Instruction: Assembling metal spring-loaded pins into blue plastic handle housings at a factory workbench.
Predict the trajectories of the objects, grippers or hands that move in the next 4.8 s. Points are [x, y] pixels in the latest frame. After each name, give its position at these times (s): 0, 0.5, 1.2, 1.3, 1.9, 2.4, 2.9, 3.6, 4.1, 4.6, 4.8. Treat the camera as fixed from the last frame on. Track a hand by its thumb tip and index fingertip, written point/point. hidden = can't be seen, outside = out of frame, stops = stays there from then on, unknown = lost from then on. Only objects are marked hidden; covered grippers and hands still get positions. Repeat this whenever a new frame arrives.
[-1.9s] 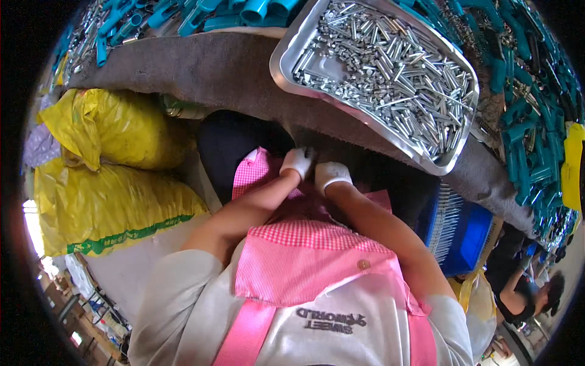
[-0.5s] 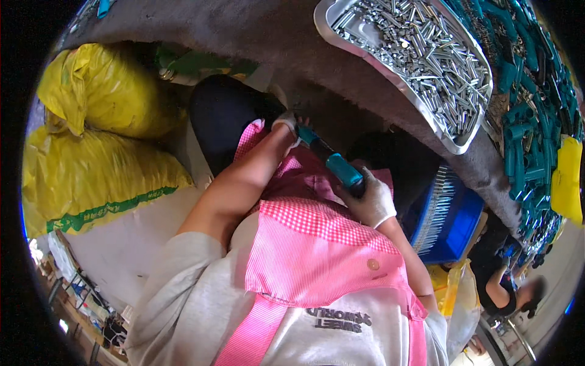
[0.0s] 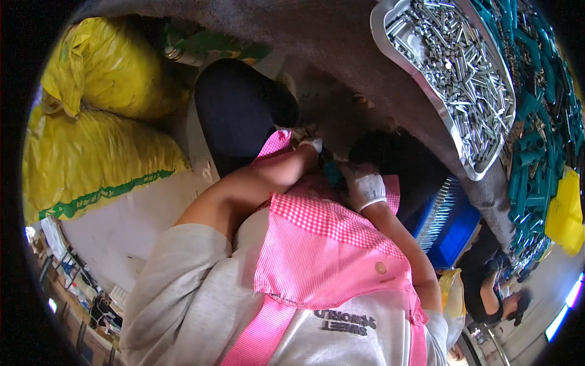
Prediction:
assembled teal and black handle tool: [331, 171] [308, 134] [319, 143] [317, 146] hidden hidden [319, 142] [324, 160] [328, 167] [327, 158] [307, 136]
left hand: [315, 161]/[317, 154] [312, 134]/[314, 127] [280, 92]/[278, 86] [287, 91]/[283, 84] [327, 122]/[314, 128] [317, 119]/[310, 123] [325, 115]/[319, 115] [322, 126]/[327, 130] [326, 136]/[327, 142] [318, 144]/[314, 141] [297, 121]/[298, 109]
right hand: [341, 187]/[339, 164] [328, 144]/[323, 138] [328, 165]/[331, 150] [323, 168]/[327, 154] [335, 151]/[335, 152] [329, 151]/[328, 147] [328, 154]/[331, 144] [346, 191]/[354, 170] [344, 188]/[343, 170] [338, 178]/[343, 157] [324, 149]/[324, 135]

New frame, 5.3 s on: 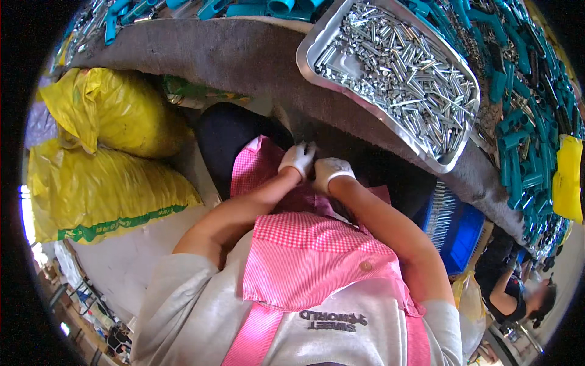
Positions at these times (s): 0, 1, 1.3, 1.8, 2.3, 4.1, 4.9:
assembled teal and black handle tool: hidden hidden hidden hidden hidden [333, 172] [257, 290]
left hand: [317, 144]/[308, 150] [305, 140]/[302, 145] [306, 146]/[303, 150] [306, 150]/[302, 150] [303, 156]/[297, 153] [309, 159]/[318, 156] [406, 225]/[406, 212]
right hand: [315, 181]/[323, 175] [320, 171]/[319, 169] [316, 168]/[316, 167] [314, 166]/[315, 165] [310, 166]/[311, 165] [330, 196]/[336, 183] [266, 292]/[262, 288]

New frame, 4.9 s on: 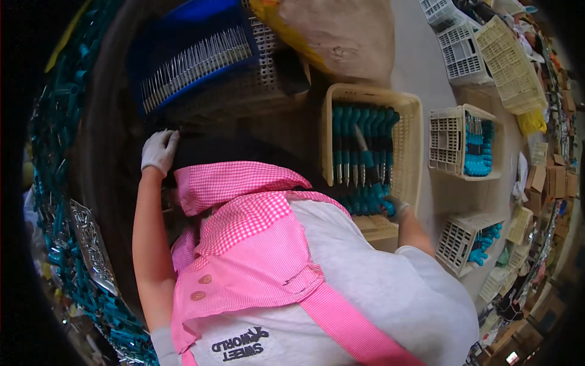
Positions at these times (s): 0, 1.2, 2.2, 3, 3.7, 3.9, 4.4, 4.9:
metal tray of pins: [91, 247] [91, 247] [95, 238] [97, 233] stops
slotted metal tube: hidden hidden hidden [73, 177] [66, 194] [60, 222] [99, 229] [121, 232]
plain steel rod: hidden hidden hidden hidden hidden [41, 206] [65, 214] [112, 212]
left hand: [176, 134]/[173, 135] [166, 171]/[156, 161] [119, 267]/[108, 278] [98, 286]/[96, 281] [81, 248]/[76, 244] [73, 261]/[70, 244] [97, 237]/[97, 223] [119, 244]/[119, 238]
right hand: [385, 195]/[382, 199] [320, 119]/[317, 119] [67, 216]/[65, 214] [54, 168]/[50, 165] [67, 184]/[60, 182] [54, 219]/[53, 216] [63, 214]/[64, 214] [107, 203]/[98, 198]

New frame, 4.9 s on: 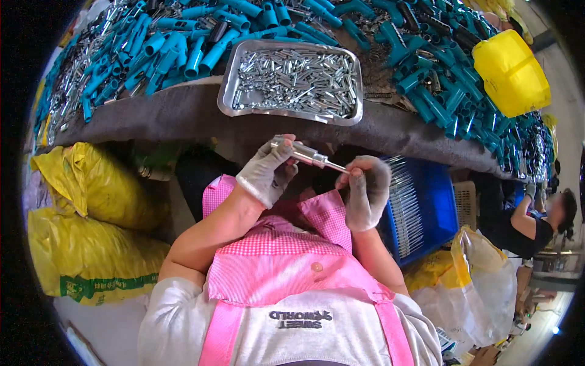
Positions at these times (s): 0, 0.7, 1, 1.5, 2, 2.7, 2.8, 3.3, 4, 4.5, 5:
slotted metal tube: [300, 152] [299, 205] [331, 196] [336, 204] [329, 193] [327, 193] [329, 193] [322, 191] [318, 207] [312, 204] [305, 196]
plain steel rod: [335, 167] [296, 225] hidden hidden hidden hidden hidden hidden hidden hidden hidden
thin spring-loaded rod: hidden hidden hidden hidden hidden [407, 181] [400, 184] [376, 186] [357, 199] hidden hidden
left hand: [286, 144]/[288, 138] [306, 188]/[313, 192] [331, 192]/[339, 195] [342, 197]/[345, 200] [328, 188]/[331, 186] [324, 188]/[330, 183] [326, 188]/[333, 183] [316, 191]/[326, 187] [314, 208]/[329, 200] [307, 199]/[320, 199] [305, 194]/[315, 191]
right hand: [350, 172]/[358, 157] [356, 179]/[345, 176] [362, 195]/[351, 190] [357, 195]/[351, 191] [389, 187]/[393, 189] [402, 191]/[400, 186] [403, 198]/[399, 192] [390, 193]/[386, 183] [346, 207]/[346, 196] [341, 192]/[333, 190] [333, 182]/[326, 182]

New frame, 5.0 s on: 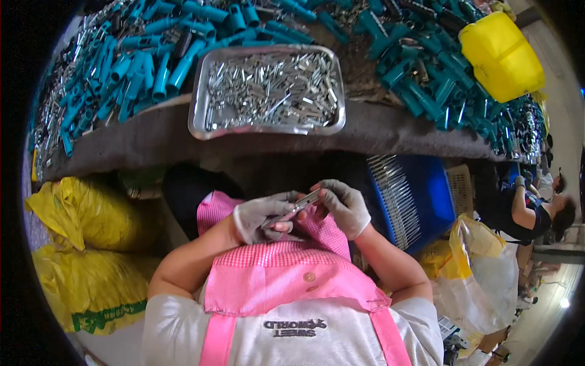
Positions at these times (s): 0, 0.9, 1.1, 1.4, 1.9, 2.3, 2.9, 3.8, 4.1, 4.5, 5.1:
slotted metal tube: [294, 209] [274, 185] [275, 184] [278, 184] [289, 190] [291, 175] [285, 179] [257, 215] hidden hidden hidden
small wire spring: hidden hidden hidden hidden [310, 174] [313, 156] hidden hidden hidden hidden hidden
teal plastic handle housing: hidden hidden hidden hidden [393, 74] [392, 75] [308, 159] [272, 202] [266, 206] [248, 171] [245, 168]
left hand: [293, 207]/[304, 202] [267, 182]/[278, 175] [269, 181]/[277, 176] [273, 185]/[280, 176] [285, 199]/[286, 186] [280, 183]/[281, 177] [278, 182]/[281, 176] [274, 187]/[287, 192] [277, 192]/[288, 194] [241, 166]/[262, 170] [250, 169]/[264, 164]
right hand: [321, 191]/[314, 190] [390, 62]/[393, 54] [392, 59]/[392, 54] [347, 131]/[327, 114] [310, 190]/[300, 174] [393, 88]/[384, 69] [324, 161]/[310, 143] [307, 174]/[305, 178] [291, 168]/[288, 177] [319, 104]/[318, 98] [284, 169]/[276, 161]

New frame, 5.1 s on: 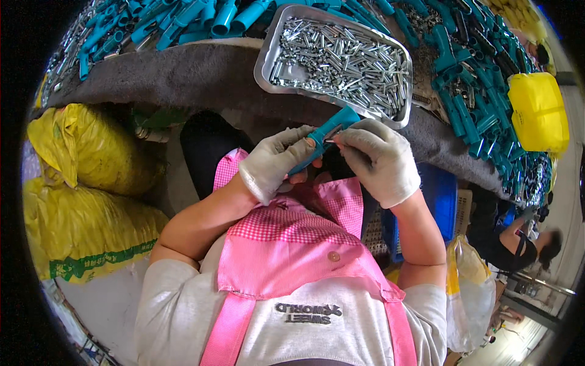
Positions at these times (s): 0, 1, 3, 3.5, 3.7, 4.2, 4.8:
teal plastic handle housing: [323, 139] [305, 145] [263, 131] [275, 121] [260, 112] [231, 112] [246, 114]
small steel pin: [331, 142] [311, 154] hidden hidden hidden hidden hidden
left hand: [309, 139]/[320, 138] [298, 153]/[308, 141] [272, 136]/[282, 112] [295, 128]/[294, 109] [289, 121]/[281, 105] [232, 108]/[257, 103] [258, 103]/[292, 112]
right hand: [348, 150]/[344, 140] [321, 154]/[317, 138] [290, 123]/[297, 116] [310, 110]/[305, 105] [331, 79]/[327, 77] [310, 56]/[311, 49] [290, 120]/[296, 115]

